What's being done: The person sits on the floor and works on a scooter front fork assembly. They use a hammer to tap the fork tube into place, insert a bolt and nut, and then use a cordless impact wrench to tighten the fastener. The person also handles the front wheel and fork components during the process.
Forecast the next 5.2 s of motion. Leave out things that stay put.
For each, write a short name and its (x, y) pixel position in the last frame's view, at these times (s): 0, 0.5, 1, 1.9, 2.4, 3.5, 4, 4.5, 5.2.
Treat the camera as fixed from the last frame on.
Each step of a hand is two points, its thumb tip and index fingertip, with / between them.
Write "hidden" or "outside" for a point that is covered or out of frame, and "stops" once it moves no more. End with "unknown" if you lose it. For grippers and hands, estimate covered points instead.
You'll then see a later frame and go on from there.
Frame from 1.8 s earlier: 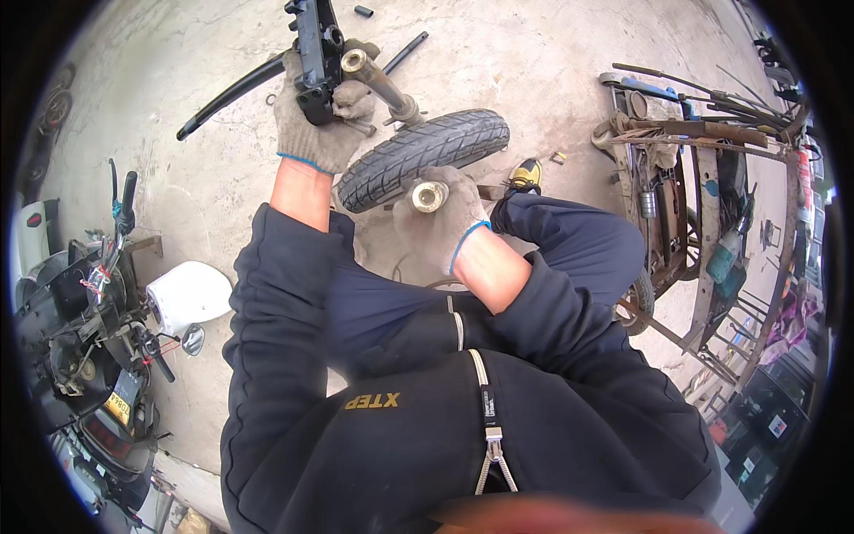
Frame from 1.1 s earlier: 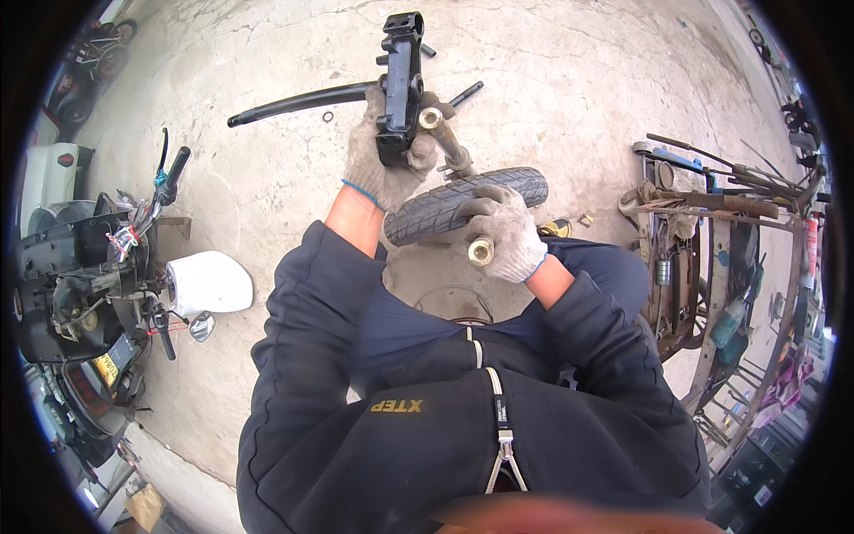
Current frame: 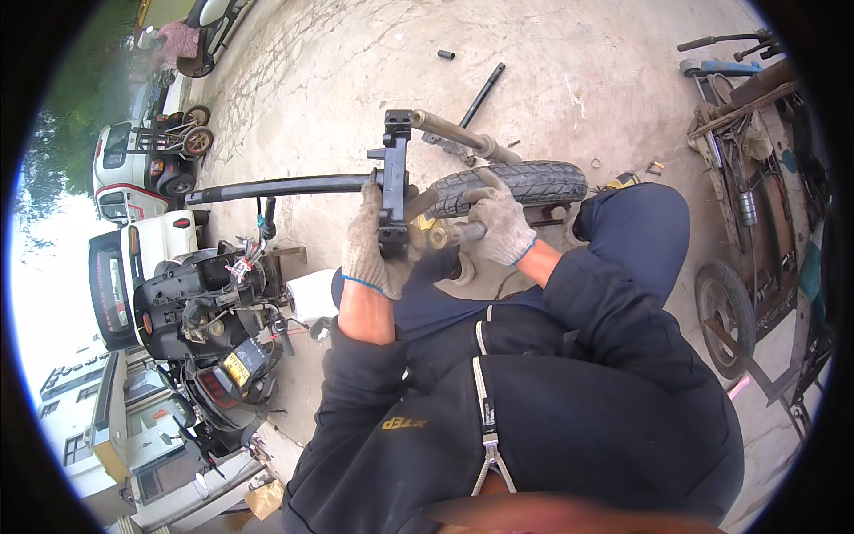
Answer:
black steering stem with triple clamp: (392, 183) (397, 176) (400, 176) (406, 167) (412, 156) (453, 119) (509, 130) (526, 130) (523, 132)
scooter wheel with fork tubes: (510, 184) (506, 188) (508, 186) (514, 185) (500, 191) (539, 207) (512, 220) (525, 207) (526, 198)
wooden-handled hammer: hidden hidden hidden hidden hidden (589, 268) (719, 244) (673, 76) (641, 54)
left hand: (362, 181)/(409, 186) (374, 178)/(401, 188) (383, 181)/(408, 196) (417, 184)/(427, 181) (431, 176)/(433, 169) (472, 138)/(476, 141) (538, 152)/(530, 143) (561, 166)/(535, 148) (551, 158)/(534, 151)
right hand: (464, 231)/(470, 223) (466, 228)/(468, 222) (465, 229)/(463, 221) (455, 230)/(455, 212) (531, 220)/(532, 183) (587, 283)/(589, 285) (663, 346)/(694, 297) (687, 182)/(708, 125) (696, 197)/(709, 99)

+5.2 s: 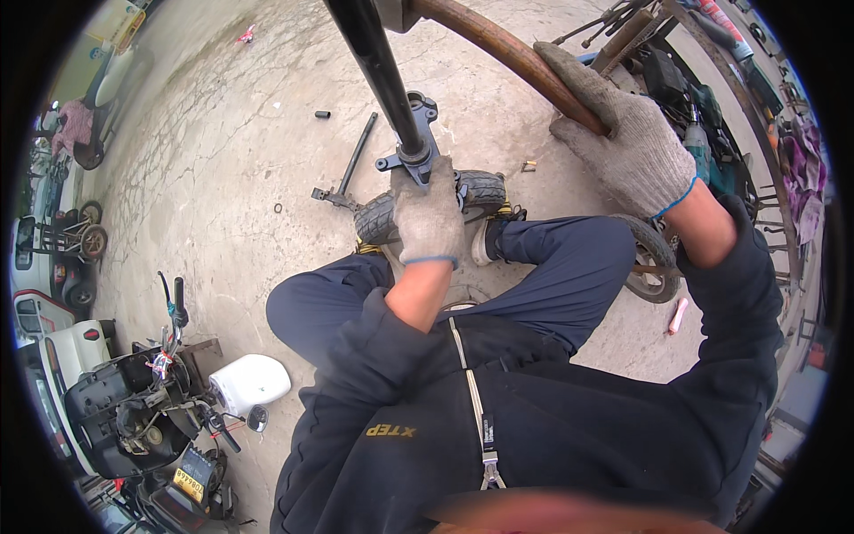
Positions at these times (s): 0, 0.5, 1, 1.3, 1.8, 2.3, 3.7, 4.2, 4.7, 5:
black steering stem with triple clamp: (415, 147) (426, 154) (438, 141) (427, 134) (439, 128) (428, 125) (439, 121) (431, 131) (434, 129) (416, 140)
wooden-handled hammer: (504, 51) (481, 122) (473, 130) (542, 124) (499, 199) (729, 113) (515, 176) (499, 211) (530, 217) (671, 87)
left hand: (443, 160)/(427, 162) (450, 169)/(441, 160) (409, 129)/(422, 136) (394, 124)/(411, 136) (406, 117)/(418, 133) (392, 113)/(405, 129) (411, 127)/(410, 125) (406, 127)/(410, 135) (405, 132)/(407, 134) (387, 132)/(397, 135)
right hand: (570, 136)/(560, 66) (548, 178)/(526, 112) (558, 185)/(543, 120) (631, 219)/(634, 148) (601, 272)/(591, 209) (724, 198)/(768, 118) (615, 261)/(613, 181) (597, 276)/(579, 212) (576, 272)/(571, 201) (644, 94)/(659, 23)

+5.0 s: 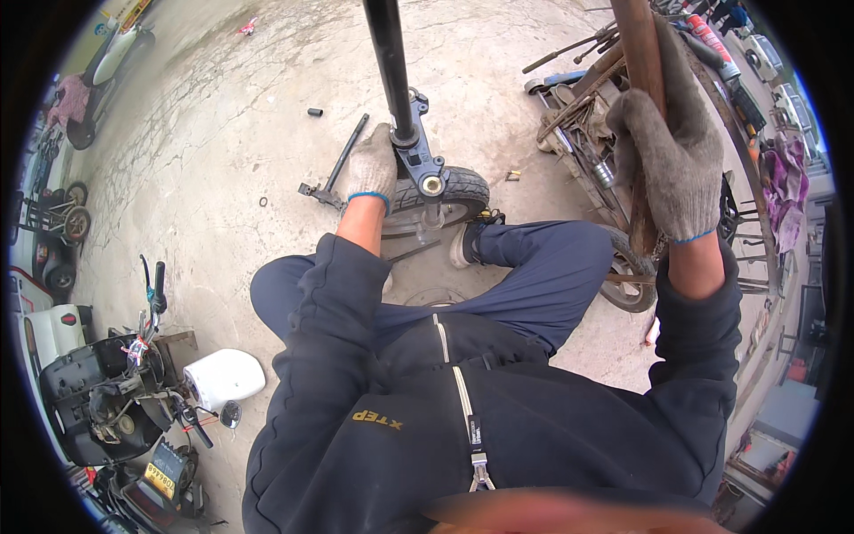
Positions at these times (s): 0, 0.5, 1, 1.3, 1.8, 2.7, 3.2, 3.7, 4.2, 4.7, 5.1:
black steering stem with triple clamp: (408, 139) (405, 145) (409, 142) (414, 136) (415, 137) (400, 142) (347, 145) (302, 160) (286, 151) (296, 147) (299, 167)
scooter wheel with fork tubes: (427, 195) (423, 193) (422, 193) (422, 198) (415, 198) (424, 210) (417, 200) (422, 183) (412, 176) stops
wooden-handled hammer: (640, 67) (471, 109) (466, 136) (517, 135) (496, 206) (594, 300) (577, 353) (577, 353) hidden hidden hidden
left hand: (381, 129)/(390, 133) (377, 133)/(383, 134) (382, 130)/(387, 132) (389, 131)/(391, 132) (392, 131)/(398, 138) (331, 137)/(412, 123) (300, 140)/(361, 136) (273, 150)/(320, 148) (272, 147)/(305, 149) (288, 153)/(313, 150) (287, 167)/(315, 170)
right hand: (627, 98)/(645, 38) (503, 164)/(492, 101) (502, 197)/(496, 144) (562, 203)/(557, 140) (542, 285)/(538, 216) (600, 315)/(598, 302) (577, 351)/(579, 350) (603, 169)/(605, 164) (522, 187)/(531, 190) (521, 192)/(530, 193) (462, 150)/(458, 151)

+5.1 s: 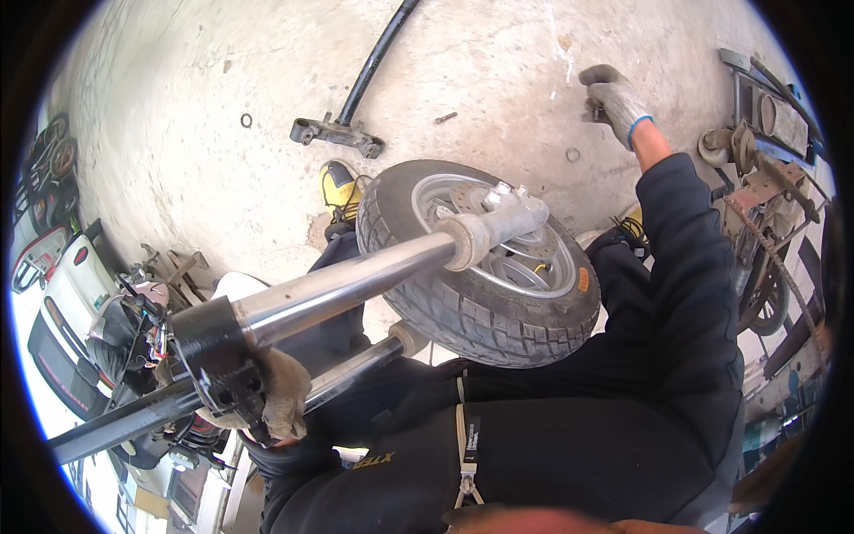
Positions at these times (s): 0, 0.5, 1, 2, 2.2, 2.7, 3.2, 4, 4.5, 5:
black steering stem with triple clamp: (224, 380) (275, 424) (268, 369) (341, 443) (393, 437) (336, 352) (294, 411) (329, 484) (313, 479) (322, 484)
scooter wheel with fork tubes: (478, 264) (466, 265) (393, 368) (546, 427) (547, 447) (490, 419) (452, 453) (278, 422) (276, 416) (282, 421)
steel bolt: hidden hidden hidden (659, 411) (655, 458) hidden hidden hidden hidden hidden
steel bolt: (446, 117) (466, 106) (497, 90) (651, 515) outside outside outside (398, 523) (381, 520) (384, 532)
left hand: (211, 406)/(253, 341) (227, 373)/(235, 389) (183, 360)/(280, 350) (223, 454)/(368, 432) (242, 445)/(444, 414) (189, 338)/(398, 327) (172, 387)/(328, 399) (243, 492)/(367, 458) (235, 483)/(353, 455) (224, 468)/(370, 477)
right hand: (590, 89)/(581, 82) (447, 115)/(445, 113) (501, 89)/(500, 80) (681, 462)/(703, 430) (684, 500)/(702, 471) (495, 509)/(495, 509) (452, 500)/(455, 518) (439, 506)/(434, 473) (409, 498)/(426, 476) (408, 502)/(425, 499)

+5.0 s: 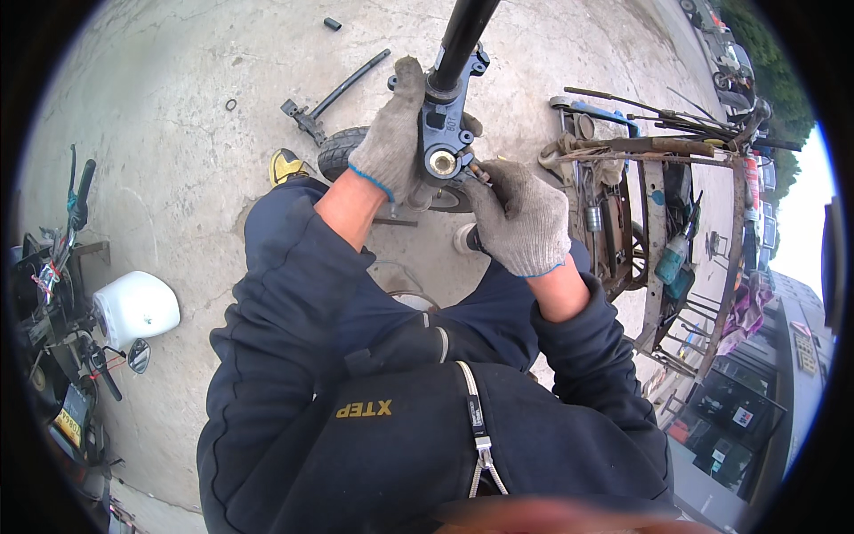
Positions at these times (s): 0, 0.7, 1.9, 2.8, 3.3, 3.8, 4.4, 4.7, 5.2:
black steering stem with triple clamp: (446, 96) (430, 87) (427, 78) (425, 80) (419, 78) (416, 76) (418, 73) (418, 73) (425, 76)
scooter wheel with fork tubes: (344, 154) (434, 177) (437, 177) (446, 172) (447, 168) (436, 173) (437, 178) stops
steel bolt: hidden (488, 184) hidden (504, 169) (513, 175) (481, 135) (466, 137) (460, 132) (467, 134)
steel bolt: (478, 172) (462, 151) (471, 140) (470, 140) (461, 132) (460, 127) (460, 128) (457, 126) (465, 126)
left hand: (397, 60)/(466, 99) (388, 50)/(446, 88) (389, 50)/(438, 76) (387, 50)/(438, 81) (377, 46)/(429, 70) (374, 45)/(425, 64) (379, 45)/(425, 69) (378, 45)/(428, 73) (386, 44)/(434, 73)
right hand: (472, 181)/(484, 167) (480, 188)/(474, 162) (472, 163)/(478, 126) (502, 184)/(497, 121) (518, 147)/(503, 138) (485, 138)/(480, 110) (471, 148)/(472, 123) stops

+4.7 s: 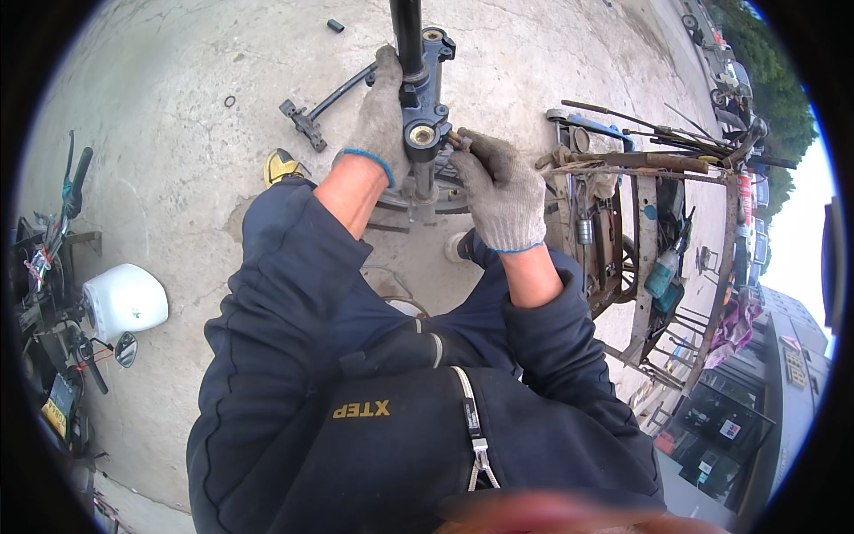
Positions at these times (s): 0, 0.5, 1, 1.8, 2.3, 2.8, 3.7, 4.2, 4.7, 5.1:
black steering stem with triple clamp: (419, 80) (425, 84) (419, 93) (415, 92) (414, 92) (419, 93) (418, 91) (392, 84) (324, 47) (320, 38)
scooter wheel with fork tubes: (430, 187) (429, 188) (426, 184) (420, 186) (416, 190) (413, 194) (417, 197) (437, 172) (427, 153) (415, 155)
steel bolt: (458, 142) (464, 144) (450, 150) (446, 152) (446, 152) (450, 157) (452, 149) (430, 112) hidden hidden
steel bolt: (455, 135) (463, 136) (453, 142) (449, 143) (448, 143) hidden hidden (434, 108) hidden hidden
left hand: (382, 50)/(429, 80) (389, 50)/(434, 81) (383, 53)/(436, 79) (381, 56)/(428, 84) (380, 59)/(425, 86) (383, 59)/(430, 90) (378, 56)/(428, 87) (408, 59)/(424, 52) (307, 41)/(344, 62) (311, 46)/(330, 66)
right hand: (460, 160)/(466, 142) (462, 160)/(469, 136) (451, 171)/(460, 154) (446, 174)/(453, 160) (446, 172)/(453, 152) (443, 169)/(455, 151) (445, 163)/(461, 141) (495, 145)/(502, 127) (432, 231)/(434, 238) (428, 235)/(431, 241)

